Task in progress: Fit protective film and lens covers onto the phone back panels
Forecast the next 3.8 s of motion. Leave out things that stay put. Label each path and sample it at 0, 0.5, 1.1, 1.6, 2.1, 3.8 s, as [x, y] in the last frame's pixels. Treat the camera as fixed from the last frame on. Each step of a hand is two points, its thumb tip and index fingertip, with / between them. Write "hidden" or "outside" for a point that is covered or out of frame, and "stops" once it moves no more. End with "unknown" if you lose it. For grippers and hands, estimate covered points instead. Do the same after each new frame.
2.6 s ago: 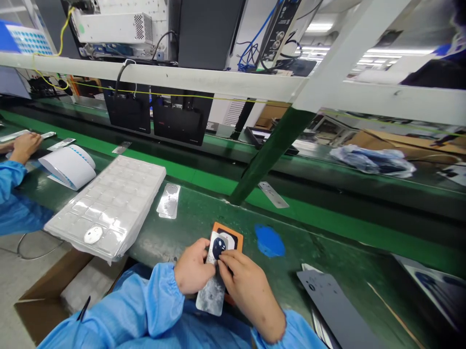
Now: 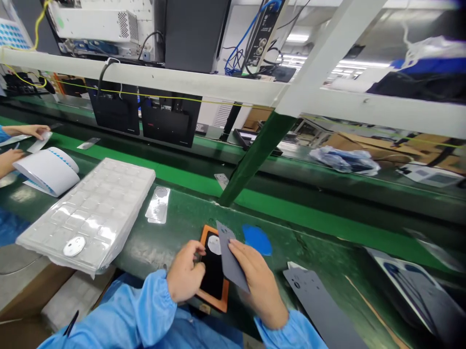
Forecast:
grey phone back panel: [232, 258] [218, 260] [215, 261] [216, 258] [214, 265] hidden
left hand: [203, 268]/[208, 252] [195, 257]/[198, 254] [195, 253]/[199, 249] [199, 249]/[204, 244] [208, 262]/[214, 257] [138, 238]/[144, 232]
right hand: [237, 269]/[227, 247] [230, 272]/[215, 253] [228, 277]/[213, 255] [230, 275]/[212, 255] [220, 242]/[212, 241] [181, 255]/[181, 247]

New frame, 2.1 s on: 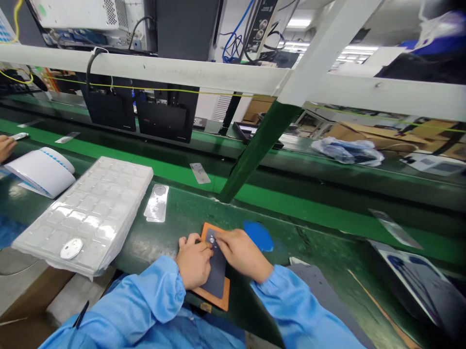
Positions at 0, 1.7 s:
left hand: [208, 262]/[214, 257] [134, 240]/[140, 234]
right hand: [219, 241]/[211, 240] [179, 256]/[180, 247]

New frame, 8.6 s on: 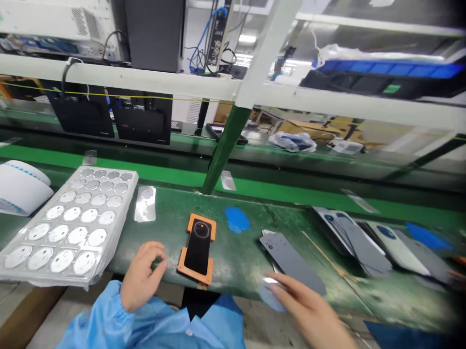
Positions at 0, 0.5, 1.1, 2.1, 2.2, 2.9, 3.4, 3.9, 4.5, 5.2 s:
grey phone back panel: [291, 262] [291, 262] [291, 262] hidden hidden [273, 250] [278, 245] [194, 265] [194, 273] [196, 275]
round white lens cover: [272, 282] [204, 223] [201, 227] [203, 233] [202, 231] [197, 224] stops
round blue protective film: hidden hidden hidden hidden hidden hidden [281, 222] [194, 238] [196, 241] [198, 244]
left hand: [163, 261]/[165, 258] [183, 263]/[184, 261] [189, 264]/[188, 262] [192, 268]/[187, 263] [185, 264]/[183, 261] [164, 242]/[161, 242] [172, 237]/[170, 237] [192, 255]/[194, 241] [194, 259]/[198, 241] [195, 263]/[199, 244]
right hand: [271, 286]/[270, 276] [206, 220]/[203, 217] [199, 231]/[198, 226] [206, 248]/[201, 234] [205, 246]/[200, 233] [278, 241]/[283, 233] [288, 232]/[285, 227] [199, 251]/[196, 246] [202, 249]/[197, 249] [204, 256]/[198, 253]

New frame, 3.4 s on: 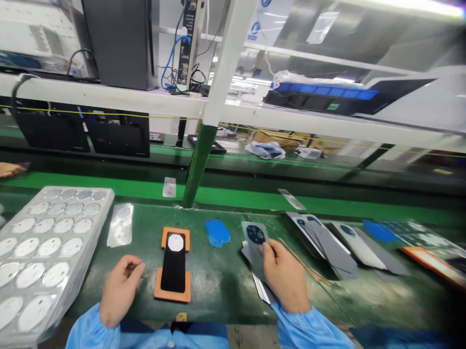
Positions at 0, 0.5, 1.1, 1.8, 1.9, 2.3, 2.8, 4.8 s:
grey phone back panel: [258, 254] [176, 288] [177, 296] [178, 299] [179, 299] [184, 300] [188, 305] [218, 278]
round blue protective film: [256, 234] [169, 262] [172, 264] [174, 268] [175, 268] [182, 264] [182, 266] hidden
left hand: [146, 263]/[144, 262] [166, 283]/[169, 265] [168, 286]/[173, 264] [170, 291]/[175, 268] [171, 290]/[176, 268] [177, 288]/[182, 264] [182, 287]/[185, 264] [190, 275]/[186, 261]
right hand: [261, 245]/[260, 239] [173, 278]/[170, 272] [177, 274]/[172, 275] [180, 282]/[173, 279] [180, 283]/[176, 283] [185, 276]/[178, 282] [188, 275]/[186, 286] unknown

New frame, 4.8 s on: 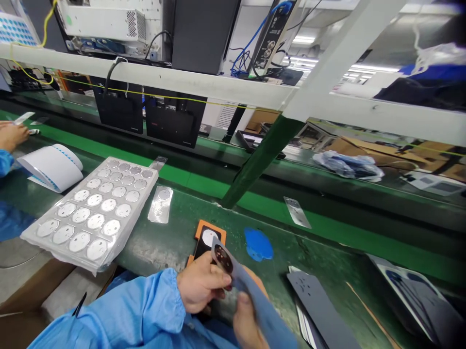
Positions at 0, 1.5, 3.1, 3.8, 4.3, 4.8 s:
grey phone back panel: [248, 290] [208, 257] hidden hidden hidden hidden
left hand: [230, 276]/[224, 260] [201, 254]/[209, 245] [157, 211]/[158, 205] [170, 239]/[171, 231] [76, 262]/[74, 253] [98, 250]/[96, 242]

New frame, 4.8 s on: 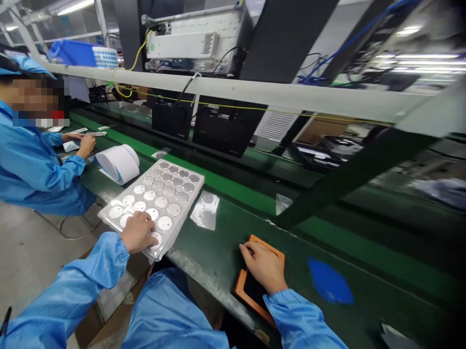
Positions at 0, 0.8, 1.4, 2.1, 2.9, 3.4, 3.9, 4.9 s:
grey phone back panel: [399, 339] [399, 339] [399, 339] outside [274, 310] [272, 311] [277, 313] [288, 307]
round white lens cover: [154, 239] [270, 255] [267, 254] stops
round blue protective film: hidden hidden hidden hidden [278, 279] [277, 282] [283, 287] [334, 282]
left hand: [155, 240]/[153, 232] [247, 256]/[245, 251] [257, 261]/[264, 256] [258, 263]/[263, 261] [268, 297]/[273, 278] [266, 299]/[275, 281] [271, 302]/[280, 283] [277, 294]/[281, 277]
right hand: [241, 243]/[242, 248] [268, 263]/[272, 243] [262, 273]/[267, 251] outside [281, 300]/[276, 289] [284, 297]/[274, 294] [283, 302]/[280, 310] [320, 294]/[313, 269]

